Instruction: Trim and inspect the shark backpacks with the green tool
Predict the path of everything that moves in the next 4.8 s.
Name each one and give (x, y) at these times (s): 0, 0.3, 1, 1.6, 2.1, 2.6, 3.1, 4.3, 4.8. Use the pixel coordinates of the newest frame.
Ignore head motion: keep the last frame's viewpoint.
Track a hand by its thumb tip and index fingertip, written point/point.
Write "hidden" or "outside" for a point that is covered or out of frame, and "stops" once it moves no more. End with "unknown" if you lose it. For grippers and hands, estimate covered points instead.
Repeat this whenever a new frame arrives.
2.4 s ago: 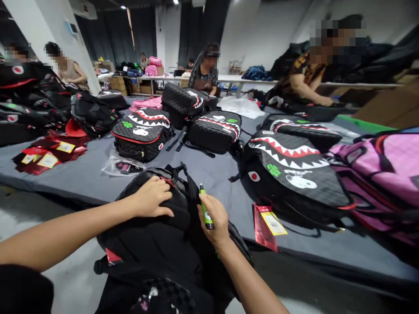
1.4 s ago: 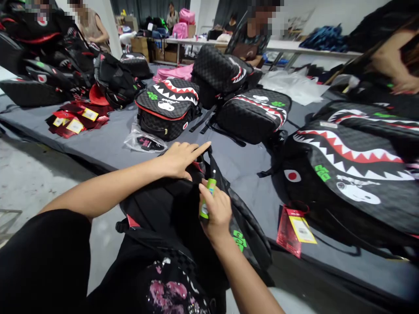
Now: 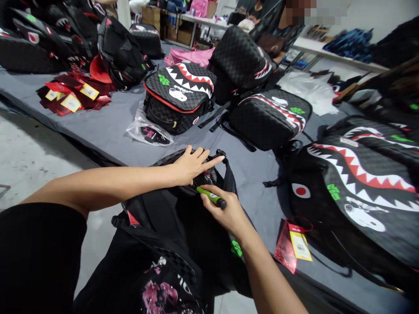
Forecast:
black checkered shark backpack: (187, 214) (185, 212) (191, 217) (193, 210) (194, 210) (192, 210) (192, 210) (189, 208) (188, 208)
left hand: (193, 182)/(222, 157) (193, 178)/(220, 156) (197, 177)/(221, 151) (198, 175)/(220, 152) (201, 175)/(220, 153) (201, 177)/(220, 153) (201, 176)/(220, 153) (200, 176)/(219, 153) (200, 171)/(219, 153)

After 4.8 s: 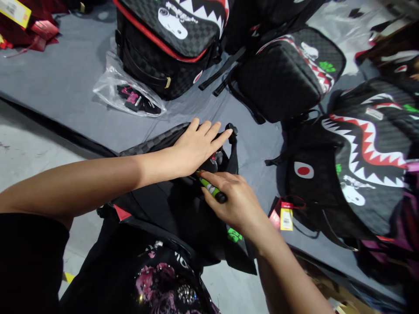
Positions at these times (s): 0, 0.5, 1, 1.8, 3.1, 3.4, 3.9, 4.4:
green trimming tool: (211, 189) (213, 187) (209, 186) (211, 184) (206, 183) (206, 191) (189, 187) (192, 185)
black checkered shark backpack: (185, 201) (186, 201) (185, 199) (186, 198) (189, 199) (192, 206) (192, 212) (197, 213)
left hand: (202, 154)/(230, 129) (202, 154)/(229, 130) (203, 151)/(229, 129) (203, 150)/(228, 129) (200, 154)/(228, 129) (174, 168)/(215, 122) (160, 157)/(199, 126) (158, 157)/(183, 111)
right hand: (206, 186)/(198, 174) (204, 184)/(198, 172) (201, 182)/(198, 173) (201, 179)/(198, 174) (201, 181)/(195, 170) (197, 187)/(192, 177) (184, 185)/(178, 175) (186, 184)/(181, 174)

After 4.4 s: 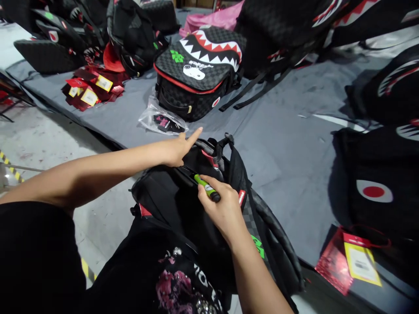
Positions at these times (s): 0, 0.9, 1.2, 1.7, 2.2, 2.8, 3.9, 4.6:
green trimming tool: (206, 188) (202, 183) (199, 182) (198, 179) (202, 182) (203, 181) (198, 178) (204, 183)
black checkered shark backpack: (213, 218) (208, 212) (207, 210) stops
left hand: (179, 164)/(200, 129) (185, 157)/(204, 131) stops
right hand: (200, 185)/(197, 177) (193, 179)/(192, 171) (193, 177)/(191, 169) (192, 176)/(190, 169) (196, 178)/(195, 171) (196, 178)/(195, 172) (193, 177)/(191, 170) (196, 177)/(196, 170)

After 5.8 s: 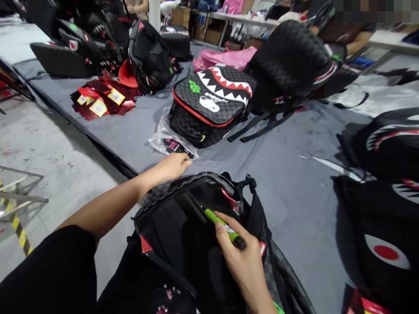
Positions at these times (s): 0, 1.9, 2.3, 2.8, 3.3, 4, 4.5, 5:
green trimming tool: (224, 228) hidden (193, 196) (192, 188) (197, 192) (191, 189) hidden hidden
black checkered shark backpack: (206, 244) (202, 253) (198, 246) (198, 245) (197, 249) (199, 248) (202, 248) (206, 252)
left hand: (190, 162)/(190, 160) (184, 200)/(180, 179) stops

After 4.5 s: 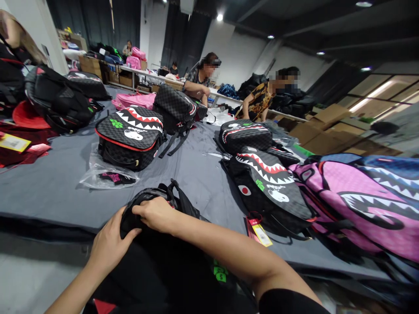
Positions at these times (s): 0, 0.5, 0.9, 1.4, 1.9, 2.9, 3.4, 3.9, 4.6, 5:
green trimming tool: hidden hidden hidden (313, 311) (272, 179) (234, 138) (238, 137) (243, 137) (257, 134) (268, 132)
black checkered shark backpack: (164, 257) (167, 258) (171, 256) (210, 260) (266, 94) (201, 144) stops
left hand: (135, 225)/(126, 208) (134, 225)/(125, 207) (137, 225)/(126, 206) (188, 223)/(183, 196) (389, 128)/outside (216, 164)/(214, 163) stops
right hand: (139, 217)/(135, 214) (141, 218)/(135, 216) (186, 227)/(183, 231) (277, 300)/(258, 286) (266, 174)/(257, 159) (232, 139)/(233, 138) unknown

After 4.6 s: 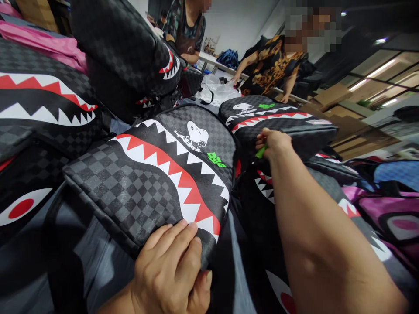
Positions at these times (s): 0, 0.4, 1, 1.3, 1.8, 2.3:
green trimming tool: (320, 133) (384, 131) outside outside hidden outside
black checkered shark backpack: (160, 177) (163, 179) (163, 185) stops
black checkered shark backpack: (299, 128) (318, 130) outside outside hidden outside
left hand: (204, 268)/(202, 242) (198, 265)/(202, 248) outside (398, 193)/outside (376, 225)/(409, 191) (372, 229)/(391, 202)

